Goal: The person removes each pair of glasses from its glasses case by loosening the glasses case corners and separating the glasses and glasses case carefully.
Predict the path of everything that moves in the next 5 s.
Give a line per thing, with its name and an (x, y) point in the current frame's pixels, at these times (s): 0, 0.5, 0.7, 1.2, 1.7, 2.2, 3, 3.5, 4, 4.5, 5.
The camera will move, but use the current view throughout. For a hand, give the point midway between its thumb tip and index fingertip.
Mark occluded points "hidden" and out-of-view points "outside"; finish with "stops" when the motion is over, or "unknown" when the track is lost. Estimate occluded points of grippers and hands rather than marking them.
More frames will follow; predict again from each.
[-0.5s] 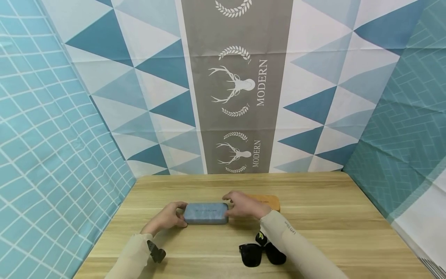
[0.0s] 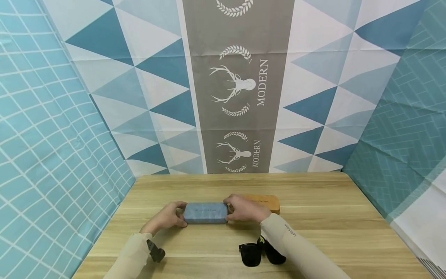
right hand: (219, 213) (218, 216) (219, 220) (219, 219) (218, 217) (217, 220) (218, 216) (217, 208) (216, 204) stops

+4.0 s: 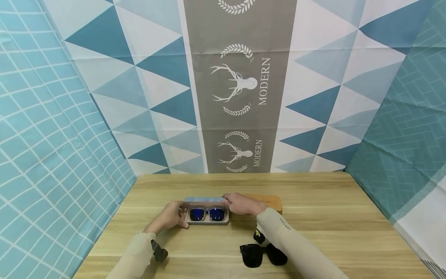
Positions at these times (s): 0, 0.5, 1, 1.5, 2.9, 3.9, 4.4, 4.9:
clear-framed sunglasses with blue lenses: (207, 215) (207, 215) (207, 215) (207, 215) (207, 214) (207, 221) (205, 234) (206, 244)
left hand: (184, 221) (184, 220) (183, 211) (192, 216) (201, 214) (200, 222) (199, 234) (200, 246)

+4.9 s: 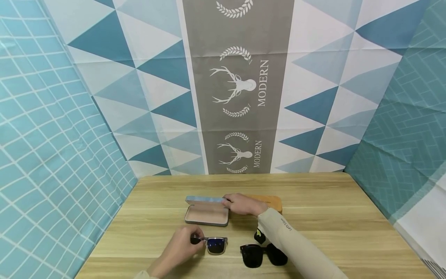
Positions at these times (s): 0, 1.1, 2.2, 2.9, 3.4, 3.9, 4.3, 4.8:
left hand: (200, 246) (200, 248) (184, 213) (185, 219) (185, 213) (185, 213) stops
right hand: (217, 202) (216, 202) (217, 202) (216, 205) (216, 210) (217, 216) (217, 217) (217, 212)

